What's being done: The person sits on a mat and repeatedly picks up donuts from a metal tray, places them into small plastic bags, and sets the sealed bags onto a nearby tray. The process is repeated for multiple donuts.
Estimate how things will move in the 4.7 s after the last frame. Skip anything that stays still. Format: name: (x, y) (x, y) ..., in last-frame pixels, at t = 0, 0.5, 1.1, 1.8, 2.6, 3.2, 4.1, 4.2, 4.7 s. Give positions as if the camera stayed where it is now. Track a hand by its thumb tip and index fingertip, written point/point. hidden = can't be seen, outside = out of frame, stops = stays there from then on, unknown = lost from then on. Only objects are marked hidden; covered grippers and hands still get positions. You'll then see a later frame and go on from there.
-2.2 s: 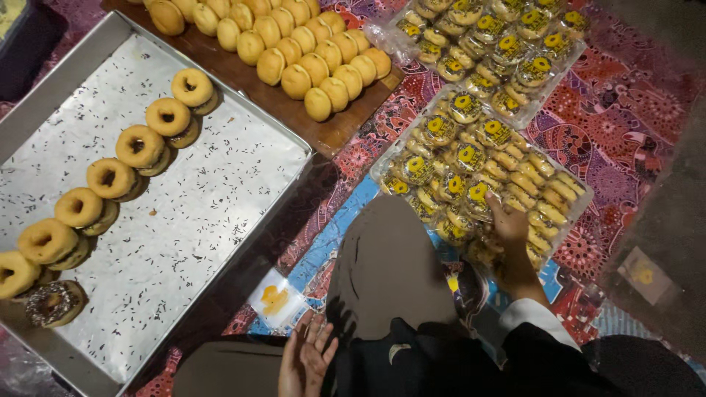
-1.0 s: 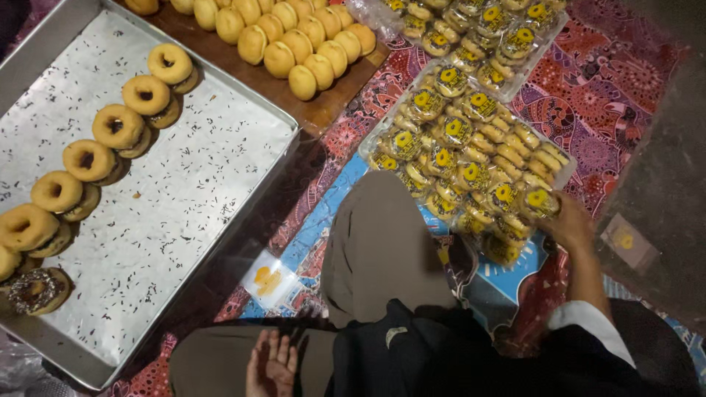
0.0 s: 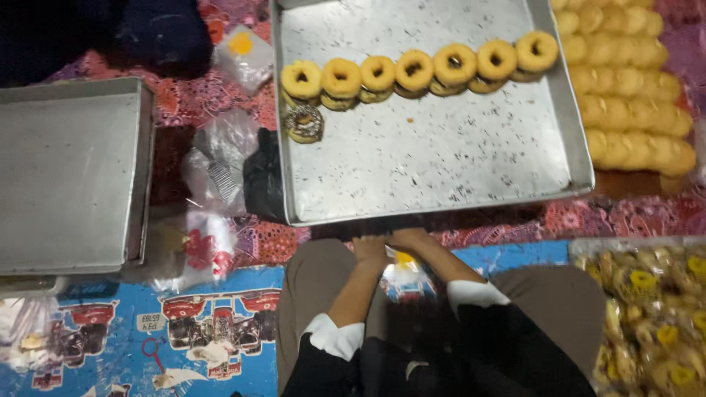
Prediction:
chocolate sprinkle donut: (303, 121) (303, 121) (376, 222) (421, 235) (373, 280) (344, 306) (463, 230) stops
small clear bag with yellow logo: (403, 258) (282, 248) (308, 212) (423, 239) (371, 285) (343, 310) (463, 230) stops
left hand: (396, 263)/(384, 238) (269, 238)/(289, 224) (289, 215)/(309, 192) (418, 248)/(399, 230) (428, 351)/(442, 345) (329, 328)/(325, 320) (230, 374)/(189, 379) outside (378, 255)/(374, 239)
right hand: (380, 239)/(385, 229) (336, 230)/(332, 210) (366, 241)/(394, 172) (453, 270)/(457, 251) (449, 328)/(438, 318) (364, 307)/(365, 308) (459, 225)/(483, 220) (459, 223)/(480, 220) (444, 227)/(450, 221)

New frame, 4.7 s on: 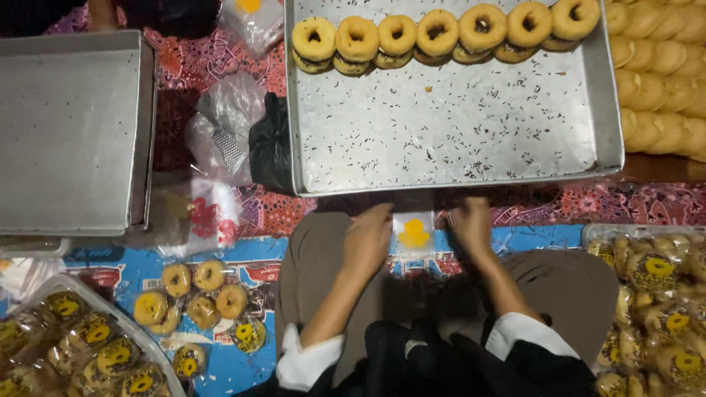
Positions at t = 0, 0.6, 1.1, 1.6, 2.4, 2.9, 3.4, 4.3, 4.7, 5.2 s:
chocolate sprinkle donut: (356, 37) (356, 37) (348, 41) (407, 225) (443, 240) (449, 314) (410, 304) (470, 218) stops
small clear bag with yellow logo: (414, 234) (405, 231) (303, 205) (375, 185) (440, 228) (450, 306) (411, 307) (470, 218) stops
small clear bag with yellow logo: hidden hidden (417, 235) (417, 235) (417, 235) (417, 235) (417, 235) (417, 235) (416, 242) (294, 239)
left hand: (384, 231)/(380, 215) (407, 240)/(369, 214) (277, 195)/(303, 182) (375, 179)/(377, 158) (455, 252)/(448, 229) (453, 308)/(460, 306) (390, 285)/(401, 282) (405, 237)/(394, 213) (409, 236)/(391, 209) (276, 233)/(297, 226)
right hand: (451, 207)/(458, 202) (408, 226)/(405, 217) (358, 55)/(357, 48) (426, 212)/(402, 205) (471, 251)/(467, 238) (533, 251)/(526, 234) (427, 281)/(415, 278) (432, 217)/(440, 204) (401, 223)/(403, 221) (326, 72)/(321, 46)

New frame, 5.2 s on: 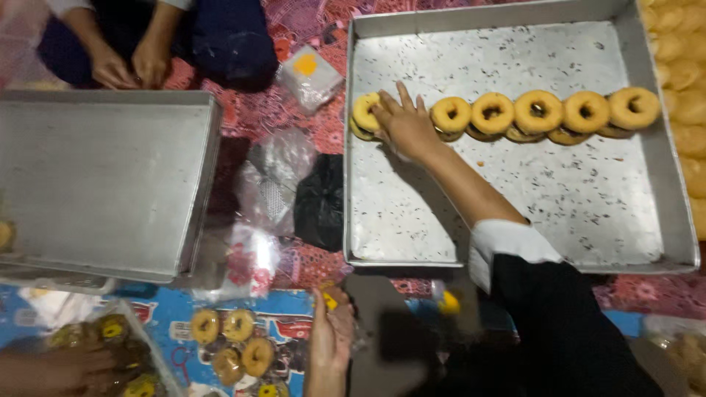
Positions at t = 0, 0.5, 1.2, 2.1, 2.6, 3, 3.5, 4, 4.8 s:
chocolate sprinkle donut: (516, 286) (516, 286) (516, 286) (516, 286) (516, 286) (528, 316) (551, 368) outside outside
chocolate sprinkle donut: (504, 287) (504, 287) (504, 287) (504, 287) (504, 287) (515, 311) (534, 354) outside outside
chocolate sprinkle donut: (370, 111) (451, 312) (515, 338) outside (396, 313) (513, 295) (529, 343) outside outside
small clear bag with yellow logo: (516, 286) (516, 286) (516, 286) (516, 286) (516, 286) (528, 316) (551, 368) outside outside
small clear bag with yellow logo: (504, 287) (504, 287) (504, 287) (504, 287) (504, 287) (515, 311) (534, 355) outside outside
small clear bag with yellow logo: (331, 301) (382, 260) (521, 344) outside (398, 318) (514, 295) (531, 342) outside outside
left hand: (312, 291)/(332, 285) (363, 257)/(386, 243) (539, 367)/(535, 347) outside (390, 355)/(388, 350) (493, 311)/(484, 296) (527, 337)/(549, 340) (572, 396)/outside (424, 343)/(434, 338)
right hand: (381, 138)/(379, 115) (468, 305)/(451, 292) (559, 385)/(570, 373) outside (434, 343)/(428, 339) (517, 303)/(522, 297) outside/(613, 335) outside outside

